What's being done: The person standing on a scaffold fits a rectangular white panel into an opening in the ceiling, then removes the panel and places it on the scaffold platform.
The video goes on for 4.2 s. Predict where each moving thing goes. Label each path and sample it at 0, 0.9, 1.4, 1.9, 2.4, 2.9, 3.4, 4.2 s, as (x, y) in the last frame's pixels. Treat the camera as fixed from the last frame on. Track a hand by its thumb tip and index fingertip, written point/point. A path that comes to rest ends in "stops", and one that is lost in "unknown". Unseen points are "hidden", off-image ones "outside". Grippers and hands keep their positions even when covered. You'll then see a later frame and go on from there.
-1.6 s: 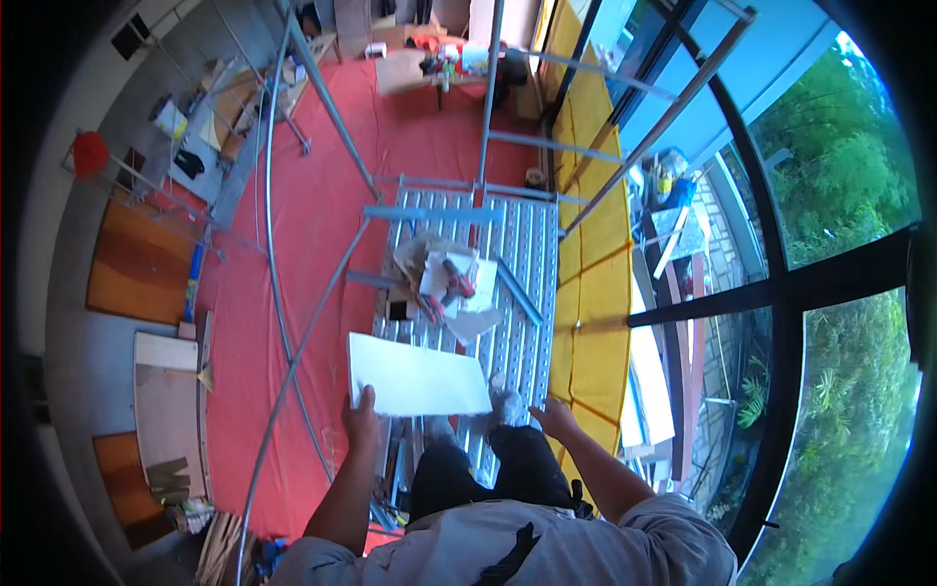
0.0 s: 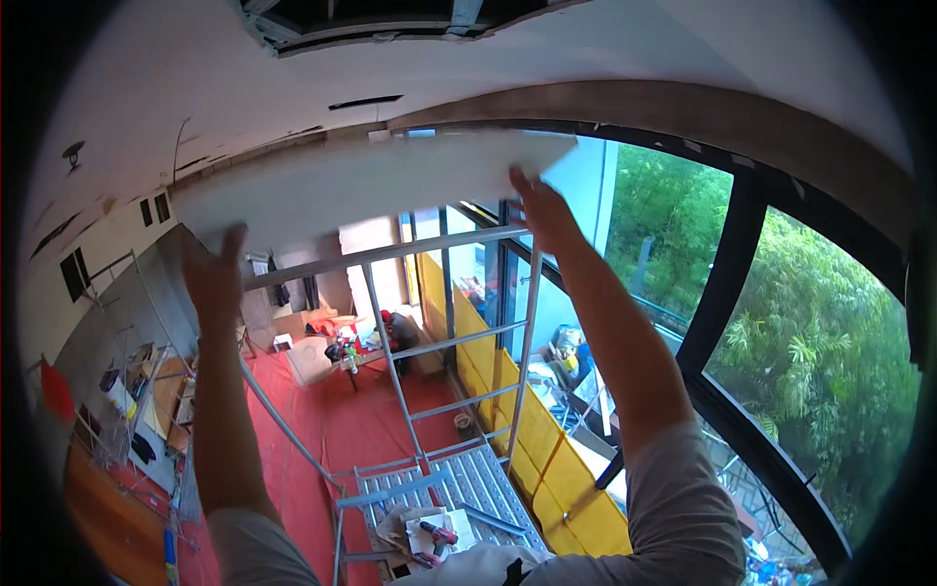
white rectangular panel: (373, 183) outside outside outside outside outside outside outside
left hand: (243, 227)/(204, 214) (267, 9)/(209, 26) outside/(205, 9) outside/(200, 11) outside/(222, 8) (246, 5)/(243, 12) (260, 1)/(248, 29) outside/(254, 14)
right hand: (520, 183)/(522, 179) outside outside outside outside outside outside unknown

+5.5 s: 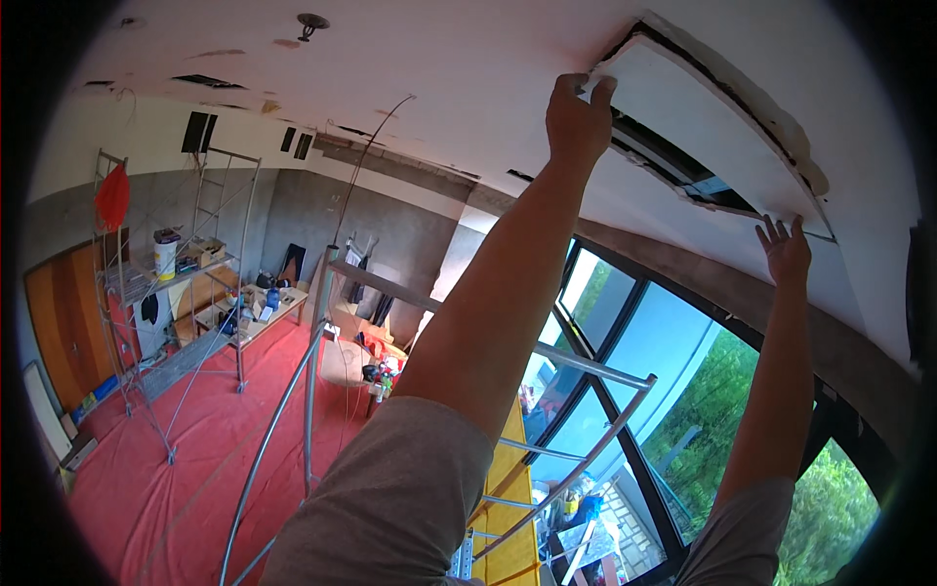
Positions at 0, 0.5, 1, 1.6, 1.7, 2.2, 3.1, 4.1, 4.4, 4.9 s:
white rectangular panel: (716, 130) (715, 127) (701, 151) (562, 373) (553, 424) (497, 555) outside outside outside outside
left hand: (611, 75)/(579, 76) (613, 70)/(582, 69) (592, 99)/(578, 78) (481, 318)/(477, 308) (482, 367)/(481, 359) (435, 503)/(442, 480) outside outside outside unknown
right hand: (799, 212)/(790, 212) (799, 211)/(790, 211) (794, 220)/(784, 220) (630, 408)/(674, 375) (586, 447)/(618, 414) (521, 553)/(532, 550) outside outside outside outside

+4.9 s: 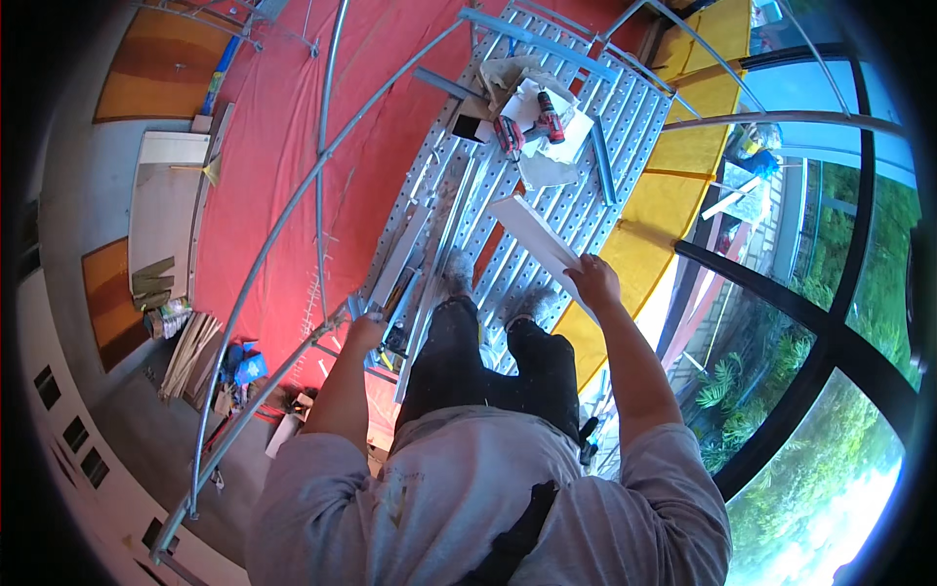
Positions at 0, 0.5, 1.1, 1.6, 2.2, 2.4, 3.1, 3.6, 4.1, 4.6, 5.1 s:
white rectangular panel: (553, 256) (534, 235) (514, 218) (528, 233) (508, 226) (498, 222) (503, 224) (496, 215) (493, 219) (498, 220) (503, 227)
yellow utility knife: (385, 359) hidden hidden hidden hidden hidden hidden hidden hidden (395, 278) (432, 282)
left hand: (385, 319)/(380, 314) (396, 316)/(389, 310) (391, 299)/(388, 289) (393, 292)/(390, 287) (396, 290)/(394, 289) (393, 292)/(392, 291) (399, 288)/(398, 286) (397, 286)/(396, 288) (401, 277)/(401, 278) (382, 265)/(381, 265) (434, 258)/(432, 260)
right hand: (567, 267)/(581, 261) (548, 244)/(558, 238) (523, 223)/(529, 212) (533, 232)/(540, 223) (513, 227)/(518, 223) (505, 223)/(510, 217) (510, 224)/(514, 217) (509, 226)/(512, 219) (506, 230)/(509, 223) (507, 223)/(513, 212) (507, 227)/(517, 213)

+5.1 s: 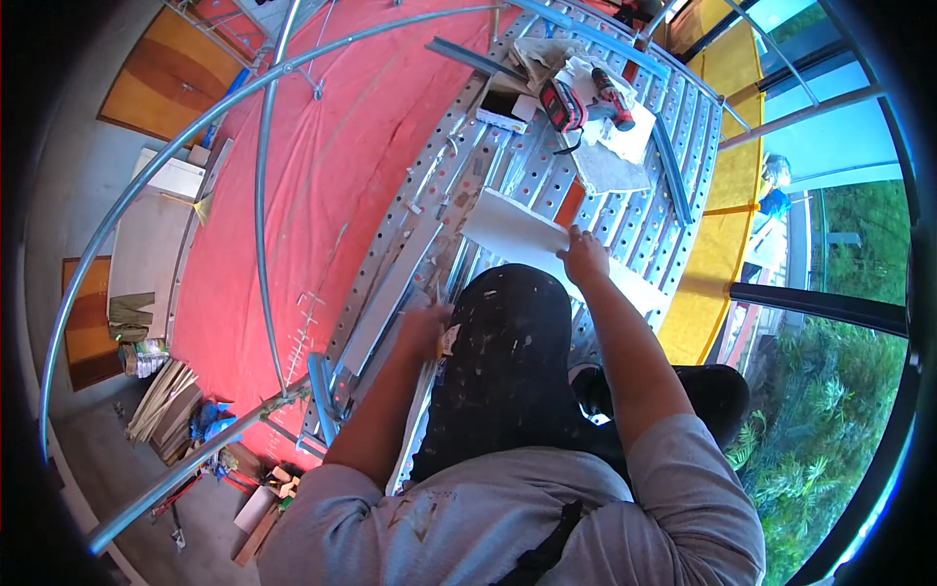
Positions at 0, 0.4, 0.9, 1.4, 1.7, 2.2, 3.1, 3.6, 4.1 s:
yellow utility knife: (441, 337) (445, 235) (454, 241) (466, 230) (453, 241) (460, 235) (459, 245) (471, 236) (456, 232)
left hand: (445, 296)/(441, 303) (456, 241)/(442, 229) (461, 247)/(448, 239) (471, 240)/(457, 237) (460, 241)/(447, 239) (467, 242)/(453, 238) (461, 254)/(448, 245) (476, 250)/(463, 239) (464, 234)/(451, 233)

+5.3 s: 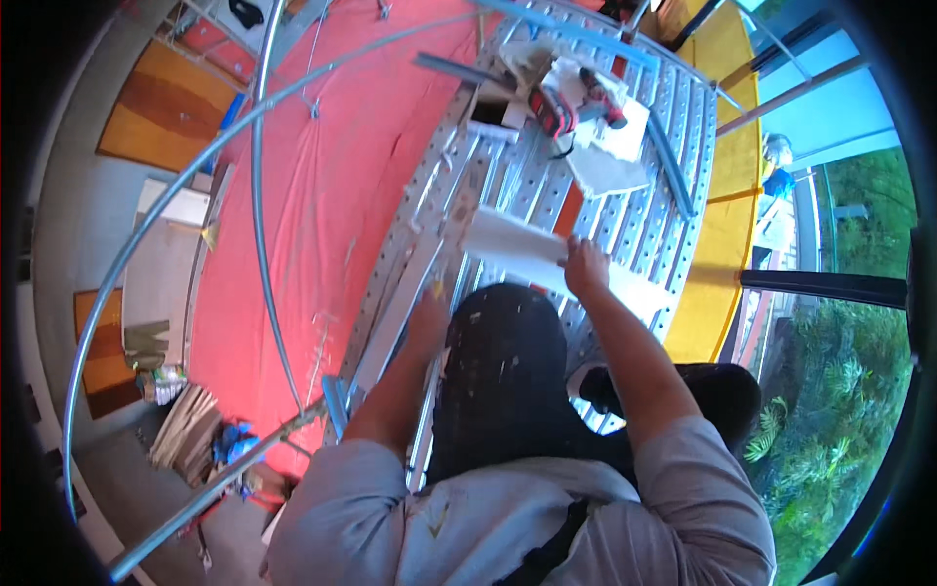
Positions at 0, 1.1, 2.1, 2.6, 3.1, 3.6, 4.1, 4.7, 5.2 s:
yellow utility knife: (438, 289) (449, 262) (448, 268) (441, 272) (449, 275) (450, 274) (436, 285) (446, 267) (456, 255)
left hand: (445, 280)/(433, 275) (452, 268)/(438, 257) (455, 270)/(438, 254) (449, 286)/(435, 278) (452, 290)/(438, 282) (448, 287)/(438, 280) (439, 295)/(432, 287) (451, 277)/(441, 270) (455, 271)/(445, 262)

